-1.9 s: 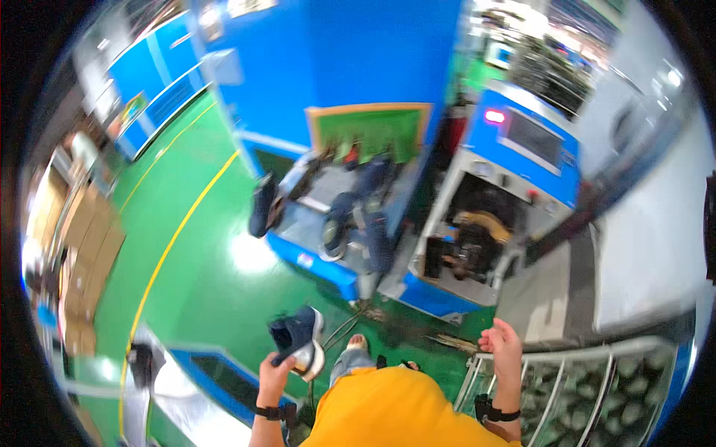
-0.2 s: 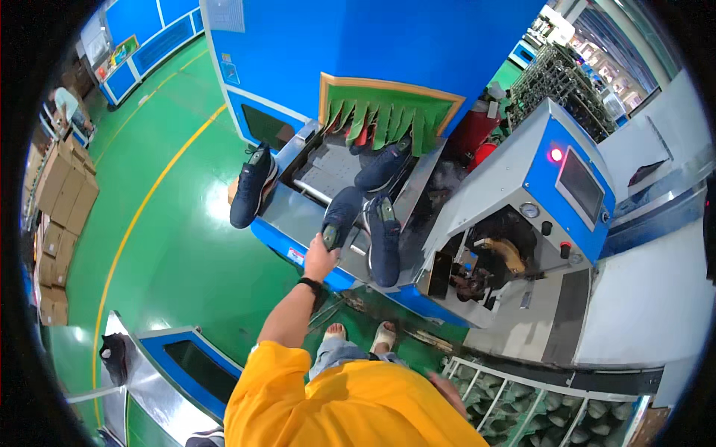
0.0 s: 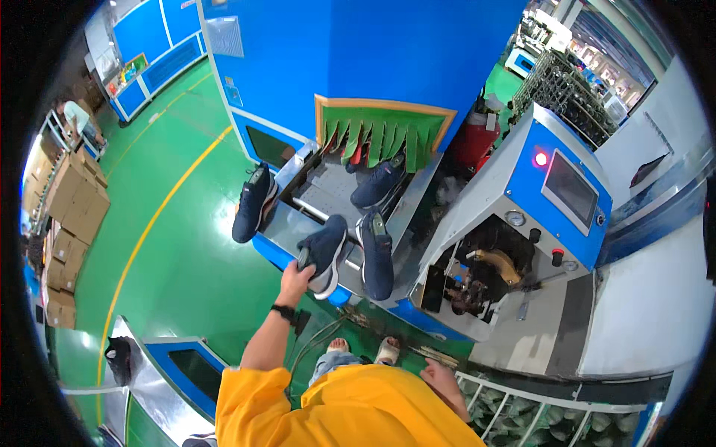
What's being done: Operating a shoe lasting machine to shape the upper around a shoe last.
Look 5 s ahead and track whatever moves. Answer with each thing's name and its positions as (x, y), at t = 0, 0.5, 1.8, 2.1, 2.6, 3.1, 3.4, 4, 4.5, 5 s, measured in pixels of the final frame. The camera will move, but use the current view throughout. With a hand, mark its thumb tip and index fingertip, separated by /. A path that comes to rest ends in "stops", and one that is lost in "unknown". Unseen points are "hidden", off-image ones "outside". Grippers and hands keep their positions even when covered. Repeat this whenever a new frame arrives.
navy sneaker with white sole: (323, 255) (432, 340) (483, 357) (484, 354) (488, 355) (499, 355) (490, 355) (513, 328) (509, 297) (496, 313)
green shoe last: (305, 258) hidden (451, 341) (453, 336) (460, 334) (459, 338) (458, 341) (489, 307) hidden hidden
left hand: (315, 267)/(309, 263) (361, 375)/(360, 367) (430, 332)/(432, 327) (420, 314)/(426, 316) (425, 306)/(427, 310) (423, 297)/(419, 304) (462, 330)/(443, 334) (437, 352)/(441, 352) (430, 316)/(433, 323) (436, 335)/(432, 329)
right hand: (422, 372)/(428, 363) (418, 362)/(407, 353) (494, 353)/(471, 339) (496, 355)/(474, 340) (495, 356)/(478, 337) unknown

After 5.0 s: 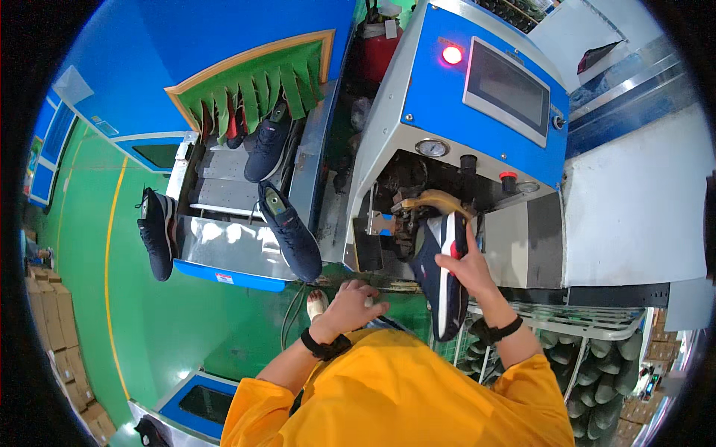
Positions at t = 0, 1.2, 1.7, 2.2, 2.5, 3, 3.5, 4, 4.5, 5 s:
navy sneaker with white sole: (443, 272) (458, 274) (441, 252) (445, 244) (455, 253) (438, 338) (357, 332) outside outside outside
green shoe last: hidden hidden hidden hidden hidden (428, 256) (428, 256) (382, 359) (313, 351) (302, 352)
left hand: (384, 304)/(378, 295) (383, 313)/(380, 314) (374, 295)/(373, 301) (371, 281)/(372, 289) (385, 281)/(387, 280) (410, 303)/(427, 342) (370, 329)/(360, 335) outside outside outside
right hand: (442, 257)/(463, 227) (462, 264)/(486, 225) (426, 245)/(454, 198) (433, 232)/(466, 193) (438, 255)/(474, 220) (438, 363)/(450, 330) (432, 242)/(417, 239) (422, 343)/(396, 330) (339, 345)/(337, 333) (331, 347)/(320, 328)

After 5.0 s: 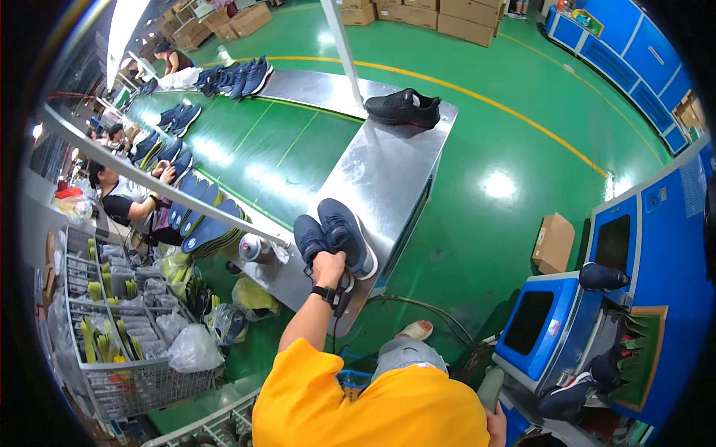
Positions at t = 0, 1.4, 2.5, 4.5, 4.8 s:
green shoe last: (490, 390) outside outside hidden hidden
left hand: (342, 251)/(333, 259) outside outside (565, 402)/(571, 376) (567, 400)/(574, 379)
right hand: (483, 411)/(493, 400) outside outside outside outside

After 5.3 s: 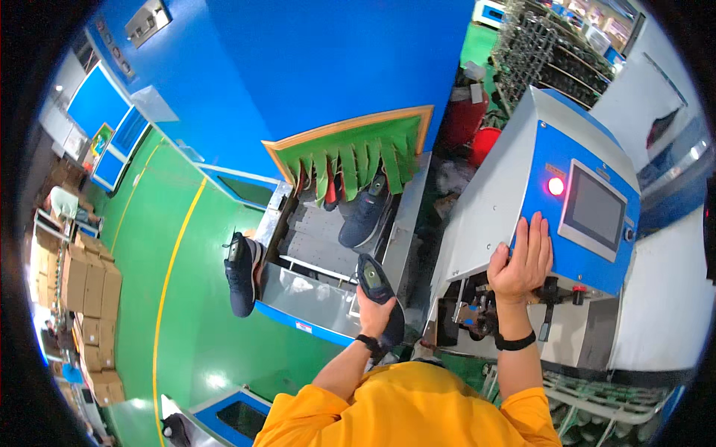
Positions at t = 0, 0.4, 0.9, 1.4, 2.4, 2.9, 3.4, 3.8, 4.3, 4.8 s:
navy sneaker with white sole: (380, 299) (305, 287) (272, 267) (272, 267) (272, 267) (272, 267) hidden hidden hidden hidden
navy sneaker with white sole: hidden hidden hidden (340, 191) (334, 201) (326, 206) hidden hidden hidden hidden
white wire cart of shoe lasts: (587, 408) (587, 408) (587, 408) (587, 408) (587, 408) (587, 408) (587, 408) (587, 408) (587, 408) outside
left hand: (394, 298)/(359, 283) (315, 293)/(292, 270) (322, 263)/(309, 242) (337, 211)/(327, 201) (328, 158)/(326, 151) (333, 206)/(332, 191) (357, 188)/(356, 177) (386, 215)/(385, 205) (463, 314)/(463, 300) (602, 407)/(612, 389)
right hand: (508, 240)/(527, 217) (511, 241)/(529, 221) (517, 247)/(536, 227) (522, 262)/(544, 241) (527, 270)/(549, 249) (522, 274)/(549, 256) (499, 245)/(521, 227) (475, 244)/(509, 223) (516, 424)/(519, 422) outside

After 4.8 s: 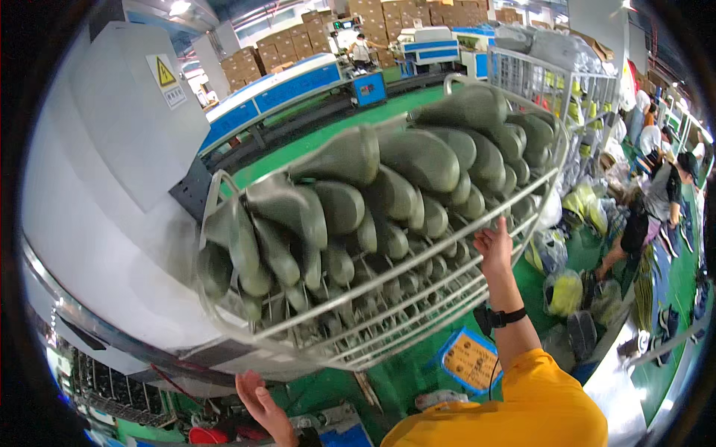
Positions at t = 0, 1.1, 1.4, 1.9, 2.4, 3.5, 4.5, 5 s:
white wire cart of shoe lasts: (380, 229) (352, 141) (329, 138) (309, 130) (337, 113) (367, 97) (389, 126) (398, 128)
left hand: (256, 387)/(239, 376) (325, 300)/(328, 296) (393, 253)/(380, 238) (263, 189)/(263, 189) (264, 138)/(279, 141) (298, 108)/(307, 116) (315, 129)/(305, 132) (321, 151)/(311, 154)
right hand: (500, 218)/(489, 221) (477, 145)/(467, 153) (461, 170)/(459, 171) (445, 170)/(455, 159) (442, 123)/(451, 117) (431, 88)/(439, 86) (419, 90)/(420, 92) (430, 87)/(430, 84)

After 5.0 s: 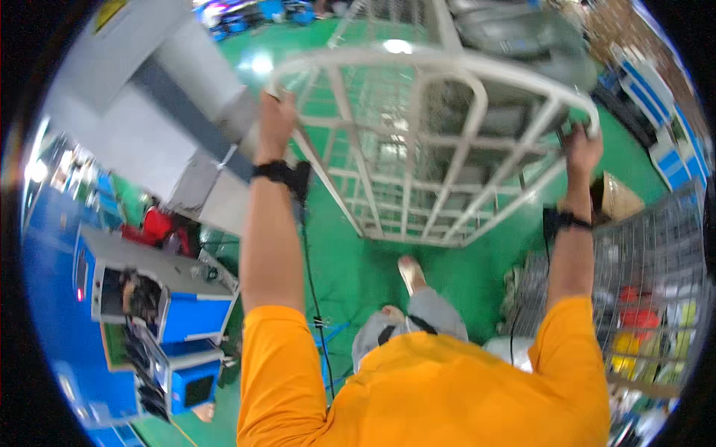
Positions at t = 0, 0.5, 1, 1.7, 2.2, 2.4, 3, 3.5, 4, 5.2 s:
white wire cart of shoe lasts: (431, 134) (415, 204) (402, 316) (346, 316) (351, 291) (346, 282) (336, 278) (318, 295) (382, 153) (382, 153)
left hand: (305, 88)/(295, 84) (235, 240)/(218, 230) (253, 382)/(238, 373) outside outside outside outside outside outside (199, 412)/(203, 412)
right hand: (586, 124)/(591, 121) (607, 209)/(613, 201) (619, 269)/(623, 254) (634, 257)/(638, 244) (621, 219)/(618, 209) (594, 208)/(591, 200) (523, 189)/(519, 180) (484, 230)/(481, 221) (409, 333)/(409, 325) (255, 335)/(261, 333)

